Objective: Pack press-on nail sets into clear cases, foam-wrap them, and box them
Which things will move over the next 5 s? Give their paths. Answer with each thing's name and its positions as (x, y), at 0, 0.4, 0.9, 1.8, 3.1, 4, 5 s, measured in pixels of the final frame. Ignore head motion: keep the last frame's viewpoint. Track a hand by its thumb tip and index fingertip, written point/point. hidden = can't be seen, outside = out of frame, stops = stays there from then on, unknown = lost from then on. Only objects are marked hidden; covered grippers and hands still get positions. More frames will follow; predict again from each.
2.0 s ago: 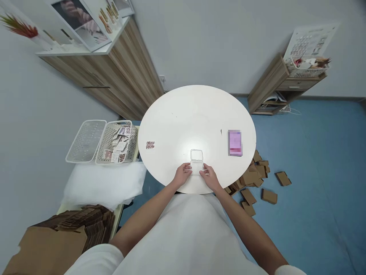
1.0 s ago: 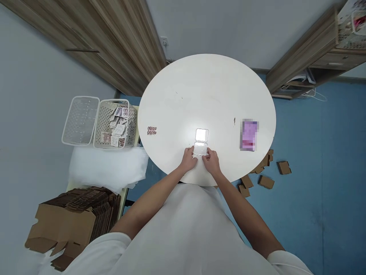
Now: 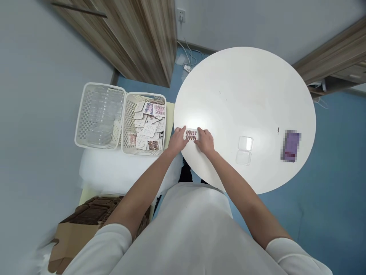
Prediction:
clear plastic hinged case: (244, 150) (244, 150) (244, 150) (244, 150) (244, 150) (241, 177) (237, 192)
card of reddish press-on nails: (192, 135) (191, 136) (216, 152) (242, 158) (243, 157) (238, 183) (236, 193)
left hand: (188, 141)/(186, 127) (187, 141)/(188, 129) (209, 157)/(212, 143) (236, 164)/(239, 151) (237, 163)/(234, 151) (232, 186)/(228, 173) (226, 195)/(225, 182)
right hand: (195, 141)/(197, 129) (196, 142)/(197, 131) (219, 159)/(222, 145) (245, 165)/(245, 152) (248, 164)/(249, 150) (254, 183)/(247, 174) (255, 200)/(249, 183)

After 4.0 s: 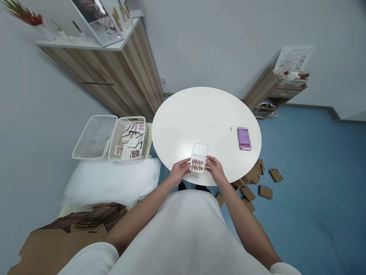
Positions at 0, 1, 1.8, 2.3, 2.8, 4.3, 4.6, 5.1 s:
clear plastic hinged case: (198, 158) (191, 165) (211, 159) (214, 156) (202, 152) (163, 137) stops
card of reddish press-on nails: (197, 164) (191, 165) (211, 160) (214, 157) (202, 152) (163, 138) stops
left hand: (191, 166)/(191, 160) (182, 168)/(184, 162) (205, 165)/(205, 162) (209, 159)/(205, 154) (198, 158)/(194, 151) (162, 144)/(158, 138) (159, 149)/(155, 144) (142, 183)/(137, 182)
right hand: (208, 161)/(205, 158) (202, 165)/(200, 158) (217, 165)/(219, 160) (221, 159)/(222, 155) (208, 155)/(208, 150) (165, 145)/(170, 136) (168, 151)/(173, 141) (159, 174)/(157, 170)

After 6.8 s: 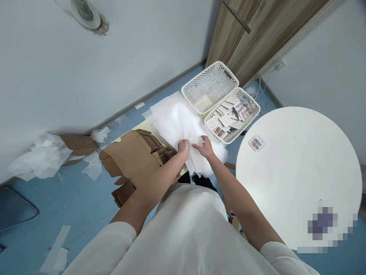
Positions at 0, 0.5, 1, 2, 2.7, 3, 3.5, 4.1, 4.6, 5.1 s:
clear plastic hinged case: (257, 144) (257, 144) (257, 144) (257, 144) (257, 144) (257, 144) (257, 144) (269, 165) (277, 198) (277, 200)
card of reddish press-on nails: (257, 144) (257, 144) (257, 144) (257, 144) (257, 144) (257, 144) (257, 144) (267, 173) (275, 199) hidden
white foam wrap sheet: (184, 131) (190, 139) (249, 164) (270, 177) (271, 178) (269, 175) stops
right hand: (194, 144)/(201, 137) (215, 148)/(207, 141) (287, 194)/(291, 182) (279, 208)/(287, 202) (275, 209)/(285, 204) (273, 193)/(283, 186) (265, 159)/(265, 151) (271, 178)/(274, 169) (276, 211)/(278, 202) (274, 212)/(276, 203)

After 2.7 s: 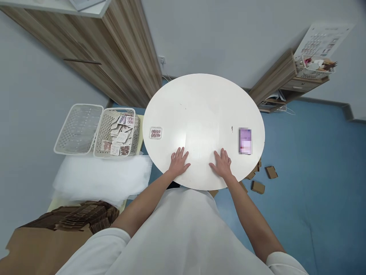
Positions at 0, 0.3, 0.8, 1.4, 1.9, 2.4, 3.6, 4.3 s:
clear plastic hinged case: (156, 133) (156, 133) (156, 133) (173, 140) (201, 156) (203, 157) (201, 162) (201, 162)
card of reddish press-on nails: (156, 133) (156, 133) (156, 133) (180, 146) (201, 157) hidden (201, 162) (201, 162)
white foam wrap sheet: (201, 141) (199, 141) (199, 141) (199, 141) (199, 141) (199, 141) (200, 146) (197, 149)
left hand: (189, 164)/(189, 153) (171, 156)/(166, 145) (149, 138)/(149, 134) (164, 146)/(168, 141) (192, 160)/(196, 155) (195, 164)/(198, 158) (185, 176)/(187, 175) (184, 159)/(184, 153)
right hand: (211, 164)/(216, 153) (192, 157)/(196, 145) (156, 142)/(165, 133) (174, 150)/(178, 140) (207, 166)/(206, 157) (209, 168)/(206, 159) (213, 180)/(210, 176) (213, 164)/(211, 157)

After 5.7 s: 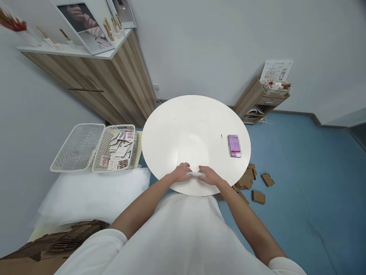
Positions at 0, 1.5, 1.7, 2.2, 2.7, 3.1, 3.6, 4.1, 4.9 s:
white foam wrap sheet: (194, 160) (193, 161) (192, 167) (189, 166) (188, 167) (189, 165) (191, 165) (187, 162) (190, 164)
left hand: (192, 177)/(192, 174) (189, 179)/(191, 168) (189, 185)/(190, 175) (183, 178)/(181, 177) (176, 173)/(172, 175) (185, 181)/(186, 167) (187, 174)/(186, 171) (174, 166)/(173, 169) (187, 176)/(191, 167)
right hand: (200, 179)/(198, 175) (197, 180)/(195, 172) (196, 186)/(196, 178) (197, 176)/(196, 175) (205, 172)/(204, 170) (195, 181)/(194, 171) (195, 175)/(195, 173) (200, 162)/(200, 161) (201, 171)/(205, 164)

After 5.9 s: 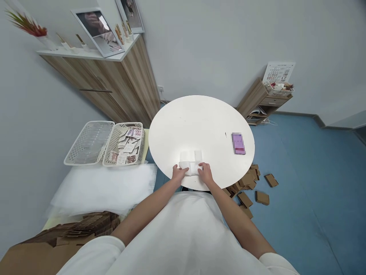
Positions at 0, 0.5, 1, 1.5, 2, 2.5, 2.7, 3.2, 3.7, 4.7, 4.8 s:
white foam wrap sheet: (190, 163) (194, 163) (194, 163) (194, 162) (195, 166) (195, 168) (195, 166) (194, 160) (195, 160) (162, 144) (158, 141)
right hand: (201, 170)/(199, 166) (200, 168)/(196, 168) (198, 166)/(197, 166) (195, 178)/(194, 166) (197, 179)/(195, 171) (200, 176)/(196, 173) (198, 173)/(198, 172) (196, 159)/(196, 154) (203, 166)/(204, 162) (167, 150)/(169, 146) (163, 147)/(166, 143)

